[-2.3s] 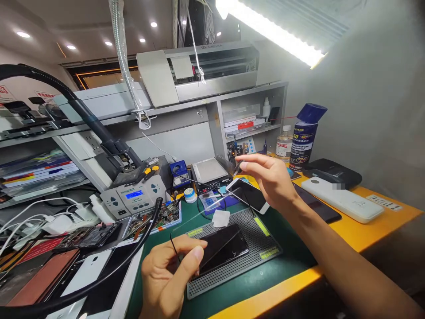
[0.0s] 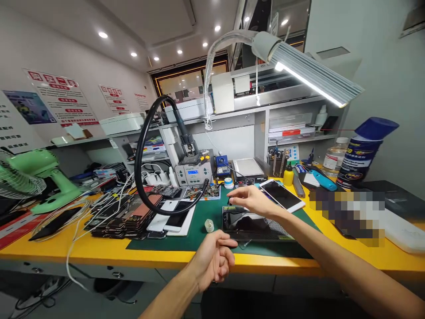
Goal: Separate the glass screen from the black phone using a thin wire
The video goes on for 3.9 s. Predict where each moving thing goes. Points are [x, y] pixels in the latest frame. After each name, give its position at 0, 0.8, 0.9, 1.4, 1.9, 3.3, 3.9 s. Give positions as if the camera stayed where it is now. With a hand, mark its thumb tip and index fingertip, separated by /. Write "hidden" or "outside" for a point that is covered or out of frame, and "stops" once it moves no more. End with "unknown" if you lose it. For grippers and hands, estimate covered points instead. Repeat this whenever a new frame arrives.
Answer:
small glass bottle: [209, 227] [209, 226] [208, 227] [208, 228] [206, 229] [204, 233] [203, 233]
black bottle cap with applicator: [229, 200] [203, 212] [203, 213] [205, 218] [205, 221] [205, 226] [204, 227]
left hand: [228, 234]/[236, 246] [211, 228]/[206, 223] [210, 228]/[206, 223] [210, 229]/[206, 224] [210, 230]/[205, 223] [208, 229]/[207, 227] [206, 227]/[206, 231]
right hand: [228, 199]/[227, 198] [204, 214]/[199, 212] [204, 216]/[199, 214] [207, 219]/[201, 220] [202, 223]/[204, 217] [208, 231]/[206, 223] [205, 231]/[206, 224]

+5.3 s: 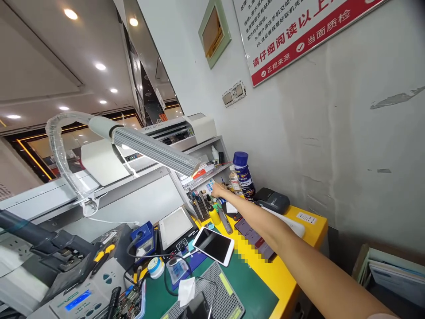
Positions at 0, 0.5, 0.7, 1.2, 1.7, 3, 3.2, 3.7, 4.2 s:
clear glass screen panel: [203, 303] [203, 303] [203, 303] [203, 303] [203, 303] outside outside outside outside
right hand: [211, 195]/[213, 190] [210, 196]/[212, 191] [213, 195]/[216, 190] [220, 267]/[217, 262] [222, 301]/[197, 272] [199, 281]/[201, 280] [199, 283]/[201, 283] [195, 289]/[201, 292] [191, 296]/[193, 298]

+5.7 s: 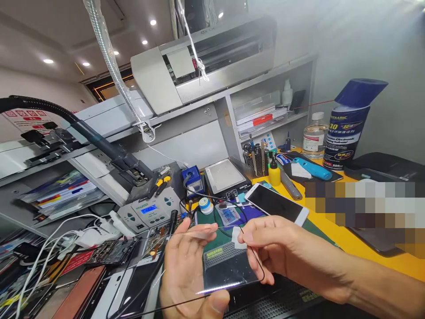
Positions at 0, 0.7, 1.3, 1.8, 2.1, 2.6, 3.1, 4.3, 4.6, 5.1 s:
clear glass screen panel: [194, 280] [182, 282] [184, 278] [187, 267] [187, 266] [185, 275] [185, 276] [201, 289] [192, 288] [189, 286]
left hand: [220, 289]/[188, 220] [213, 290]/[182, 224] [212, 291]/[184, 225] [209, 289]/[188, 224] [204, 293]/[189, 223] [210, 317]/[189, 225] outside/[189, 226] outside/[175, 231] outside/[162, 235] outside/[160, 235]
right hand: [243, 238]/[246, 251] [252, 275]/[229, 215] [249, 305]/[224, 224] [245, 300]/[225, 227] [245, 304]/[226, 226] [247, 310]/[228, 227] [248, 309]/[231, 231] unknown

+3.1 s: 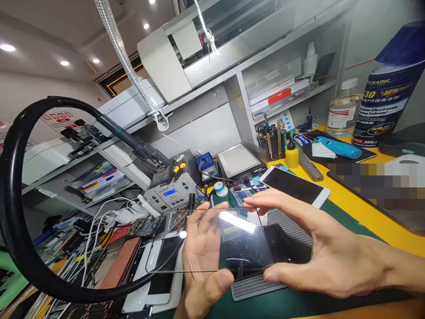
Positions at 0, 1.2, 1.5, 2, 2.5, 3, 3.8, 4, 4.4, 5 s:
clear glass screen panel: [207, 243] [221, 253] [211, 253] [210, 251] [218, 235] [163, 234] [193, 238] [179, 230] [175, 229] [176, 226]
left hand: [230, 275]/[208, 203] [205, 295]/[196, 206] [176, 302]/[185, 209] [194, 306]/[183, 210] [225, 271]/[202, 209] [129, 241]/[157, 206] [166, 222]/[205, 209] [155, 229]/[195, 210] [151, 227]/[186, 212] unknown

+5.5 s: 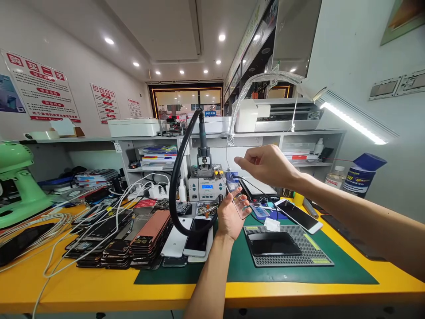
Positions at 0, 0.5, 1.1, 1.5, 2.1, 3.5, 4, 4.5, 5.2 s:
clear glass screen panel: [238, 198] [238, 199] [232, 201] [231, 199] [235, 198] [246, 200] [246, 202] [247, 200] [250, 198]
left hand: [231, 192]/[239, 188] [234, 192]/[237, 187] [238, 191]/[226, 189] [239, 192]/[224, 190] [242, 194]/[228, 188] [264, 209]/[248, 186] [262, 211]/[248, 188] [261, 212]/[249, 189] [264, 209]/[253, 189]
right hand: [236, 160]/[256, 172] [240, 167]/[257, 180] [260, 224]/[253, 201] [256, 224]/[250, 201] [261, 218]/[253, 205] [285, 231]/[276, 217] [283, 230]/[277, 220] [282, 233]/[279, 224] [293, 232]/[282, 223]

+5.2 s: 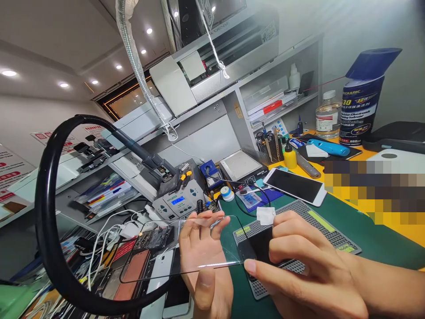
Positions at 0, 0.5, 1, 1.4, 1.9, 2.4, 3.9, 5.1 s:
clear glass screen panel: [183, 248] [186, 245] [188, 238] [188, 237] [190, 238] [189, 238] [190, 242] [188, 246]
left hand: [204, 272]/[195, 216] [204, 265]/[196, 214] [204, 252]/[199, 215] [207, 248]/[200, 214] [204, 249]/[201, 215] [207, 249]/[202, 215] [210, 261]/[201, 214] [213, 266]/[200, 215]
right hand: [279, 273]/[253, 271] [272, 268]/[249, 266] [271, 268]/[248, 261] [270, 269]/[245, 259] [271, 266]/[248, 260] [268, 268]/[245, 259] [273, 267]/[253, 267] [264, 264]/[253, 262]

